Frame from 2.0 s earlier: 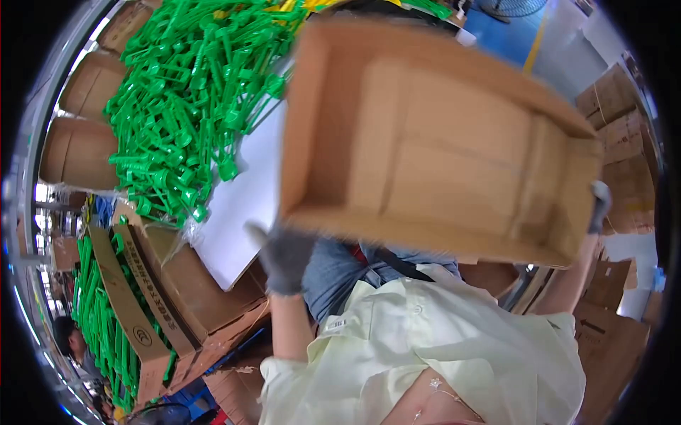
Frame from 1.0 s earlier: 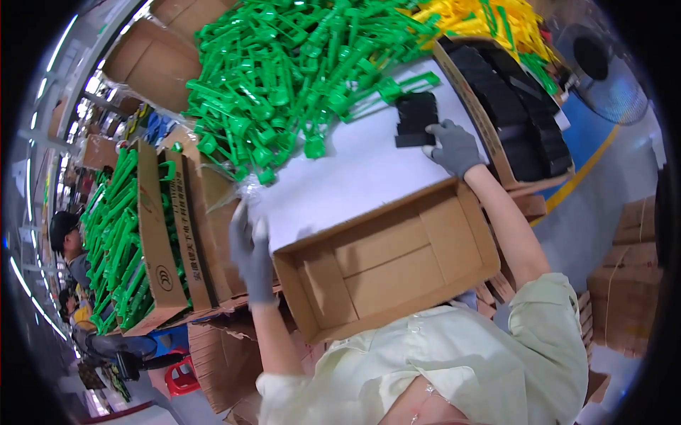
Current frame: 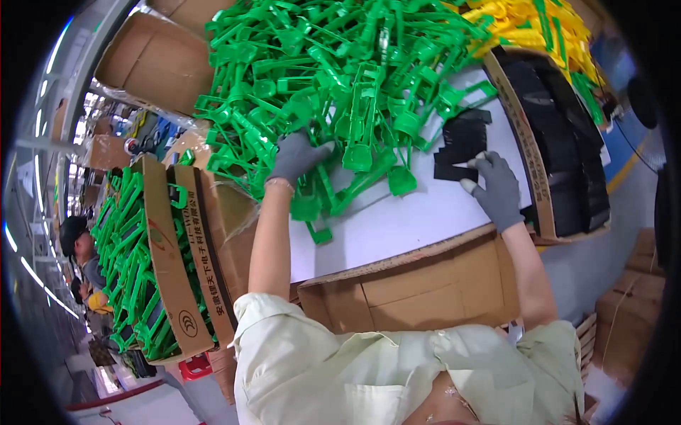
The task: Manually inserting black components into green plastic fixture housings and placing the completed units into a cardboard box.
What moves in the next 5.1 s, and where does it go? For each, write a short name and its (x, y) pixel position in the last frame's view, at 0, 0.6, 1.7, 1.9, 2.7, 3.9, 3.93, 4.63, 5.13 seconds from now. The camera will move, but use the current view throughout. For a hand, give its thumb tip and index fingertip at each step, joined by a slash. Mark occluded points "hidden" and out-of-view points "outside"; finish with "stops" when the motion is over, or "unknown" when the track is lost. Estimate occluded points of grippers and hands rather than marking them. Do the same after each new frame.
green plastic housing: (356, 189) (380, 229) (391, 216) (426, 197) (426, 257) (426, 259) (426, 258) (446, 298) (480, 282)
black rectangular plate: (455, 173) (449, 166) (391, 174) (440, 142) (441, 256) (429, 256) (429, 255) (443, 298) (477, 285)
black rectangular plate: hidden hidden hidden hidden (450, 164) (450, 164) (450, 164) (450, 164) (435, 161)
tangled bunch of green housings: (309, 165) (311, 204) stops
left hand: (333, 147)/(314, 123) (312, 186)/(306, 172) (375, 215)/(360, 189) (371, 242)/(351, 197) (398, 255)/(403, 246) (405, 263)/(411, 257) (407, 263)/(412, 256) (429, 291)/(430, 286) (451, 246)/(450, 239)
right hand: (468, 183)/(474, 165) (467, 178)/(476, 173) (415, 187)/(420, 172) (457, 158)/(462, 152) (471, 245)/(464, 246) (446, 253)/(449, 254) (447, 255)/(452, 253) (468, 304)/(477, 295) (441, 169)/(440, 149)

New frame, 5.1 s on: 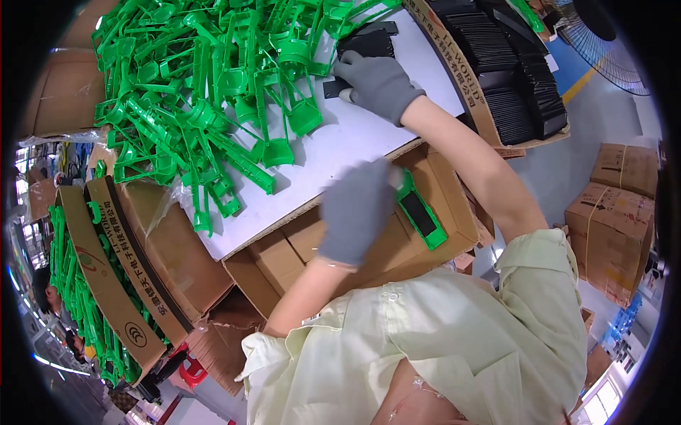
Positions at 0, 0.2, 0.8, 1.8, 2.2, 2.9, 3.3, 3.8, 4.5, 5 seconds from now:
green plastic housing: (271, 136) (270, 135) (317, 172) (357, 231) (365, 239) (390, 227) stops
green plastic housing: (297, 101) (297, 101) (297, 101) (297, 101) (297, 101) (297, 102) (274, 148) (337, 195) (350, 218) (342, 255)
black rectangular plate: (336, 88) (335, 94) (373, 179) (366, 233) (372, 239) (381, 235) stops
black rectangular plate: hidden hidden (362, 85) (362, 85) (362, 85) (348, 70) (373, 128) (350, 194) (357, 218) (348, 256)
left hand: (373, 177)/(368, 168) (282, 143)/(257, 137) (290, 207)/(291, 186) (341, 239)/(343, 222) (349, 238)/(349, 232) (309, 122)/(281, 121) (265, 172)/(262, 166) (311, 219)/(309, 195) (328, 237)/(328, 217) (322, 262)/(324, 251)
right hand: (344, 95)/(340, 75) (342, 96)/(336, 79) (396, 150)/(383, 142) (391, 212)/(401, 189) (408, 204)/(410, 187) (349, 84)/(346, 64) (397, 114)/(396, 105) (369, 178)/(369, 167) (388, 179)/(394, 160) (380, 233)/(385, 223)

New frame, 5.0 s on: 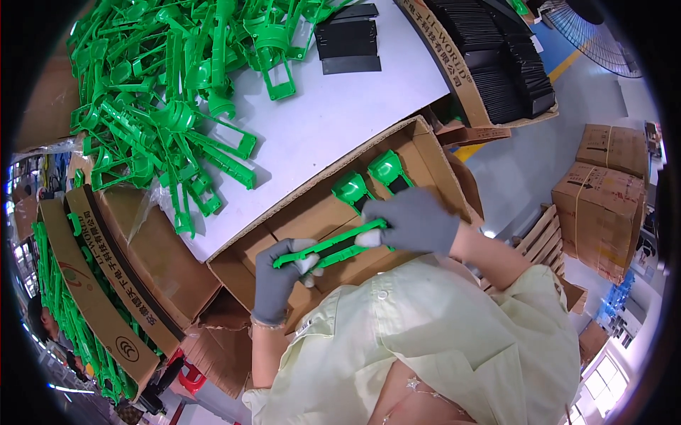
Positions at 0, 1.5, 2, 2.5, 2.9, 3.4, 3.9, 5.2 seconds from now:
green plastic housing: (330, 248) (345, 231) stops
green plastic housing: hidden (327, 192) (336, 199) (327, 224) (301, 260) (319, 243) stops
green plastic housing: hidden hidden hidden hidden hidden hidden (153, 132) (322, 217)
black rectangular plate: (336, 248) (343, 227) stops
black rectangular plate: (351, 65) (336, 202) (344, 205) (336, 229) (307, 259) (315, 244) stops
black rectangular plate: hidden (339, 57) (339, 57) (339, 57) (339, 57) (344, 51) (349, 50) (331, 214)
left hand: (310, 256)/(310, 244) (292, 214)/(300, 194) (302, 218)/(311, 198) (308, 240)/(307, 222) (286, 266)/(288, 258) (238, 210)/(223, 212) (162, 123)/(155, 104) (307, 230)/(304, 209)
right hand: (368, 221)/(372, 211) (365, 188)/(359, 181) (368, 189)/(370, 178) (359, 191)/(367, 164) (355, 211)/(355, 188) (371, 57)/(377, 41) (370, 64)/(384, 55) (363, 188)/(368, 157)

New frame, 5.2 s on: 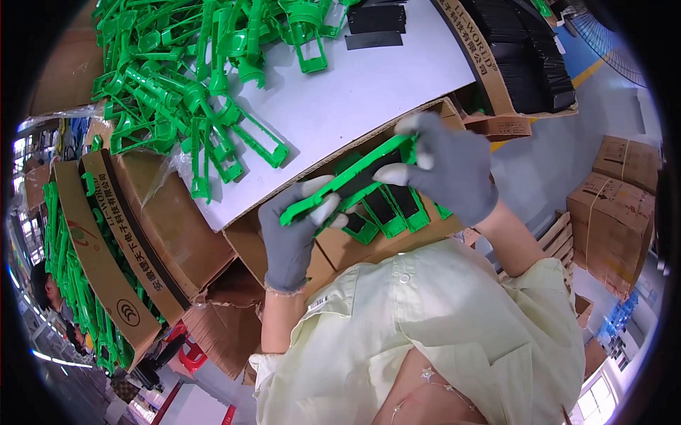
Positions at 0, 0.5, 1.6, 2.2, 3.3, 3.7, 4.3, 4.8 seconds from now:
green plastic housing: (349, 181) (330, 224) (309, 219) stops
green plastic housing: (200, 159) (200, 159) (199, 160) (287, 164) (348, 171) (343, 215) (299, 252) (300, 240)
black rectangular plate: (359, 180) (331, 232) stops
black rectangular plate: (373, 40) (373, 40) (391, 40) (361, 162) (361, 171) (351, 216) (306, 254) (310, 248)
left hand: (331, 197)/(329, 177) (307, 239)/(304, 231) (207, 191)/(192, 184) (260, 204)/(258, 183) (334, 199)/(332, 176) (323, 231)/(321, 213) (284, 246)/(265, 240) (227, 150)/(211, 115)
right hand: (391, 157)/(398, 128) (359, 220)/(370, 204) (397, 52)/(412, 50) (392, 149)/(387, 139) (378, 164)/(383, 138) (370, 209)/(374, 185) (395, 29)/(393, 13) (401, 38)/(407, 29)

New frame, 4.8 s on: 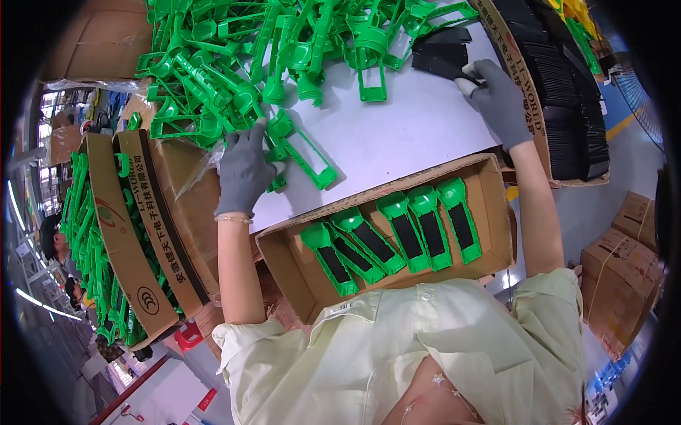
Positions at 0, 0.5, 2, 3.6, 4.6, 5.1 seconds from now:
green plastic housing: (245, 122) (412, 240) (444, 237) (444, 222) (435, 232) (421, 251)
black rectangular plate: (441, 69) (388, 216) (425, 220) (431, 227) (425, 216) (416, 247)
left hand: (274, 158)/(266, 121) (364, 214)/(351, 109) (381, 219)/(386, 203) (405, 233)/(394, 203) (398, 221)/(400, 201) (387, 235)/(386, 221)
right hand: (462, 83)/(469, 74) (378, 222)/(367, 192) (439, 209)/(447, 198) (453, 235)/(456, 221) (447, 211)/(453, 186) (435, 254)/(446, 243)

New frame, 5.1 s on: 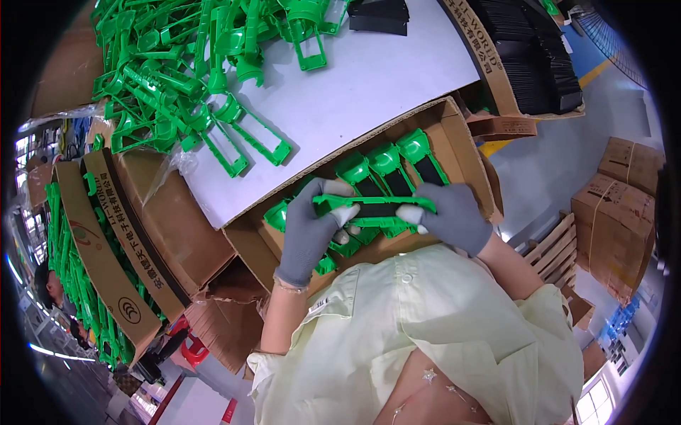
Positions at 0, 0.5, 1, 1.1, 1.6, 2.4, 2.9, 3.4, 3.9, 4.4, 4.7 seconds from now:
green plastic housing: (375, 209) (417, 175) stops
green plastic housing: (253, 131) (253, 131) (256, 140) (260, 143) (315, 153) (352, 188) (381, 207) (381, 196) stops
green plastic housing: (221, 143) (221, 143) (221, 143) (221, 143) (221, 143) (221, 143) (221, 143) (221, 143) (218, 150) (202, 153) (205, 151)
black rectangular plate: (379, 210) (420, 183) stops
black rectangular plate: (378, 25) (378, 25) (366, 26) (370, 28) (345, 148) (361, 189) (385, 210) (386, 201) stops
small stack of black plates: (379, 12) (379, 12) (379, 12) (379, 12) (379, 12) (379, 12) (379, 12) (362, 13) (378, 66) (372, 65) (372, 66)
left hand: (345, 204)/(343, 190) (392, 154)/(378, 133) (239, 132)/(216, 108) (235, 136)/(217, 117) (286, 177)/(292, 157) (333, 202)/(335, 187) (366, 196)/(356, 179) (303, 187)/(290, 177) (199, 128)/(192, 113) (194, 127)/(191, 108) (204, 136)/(198, 100)
right hand: (405, 215)/(415, 202) (460, 127)/(462, 110) (384, 36)/(392, 19) (386, 42)/(398, 28) (375, 139)/(366, 128) (387, 169)/(394, 129) (432, 193)/(438, 172) (365, 10)/outside (383, 58)/(382, 24) (400, 74)/(394, 56) (399, 74)/(391, 58)

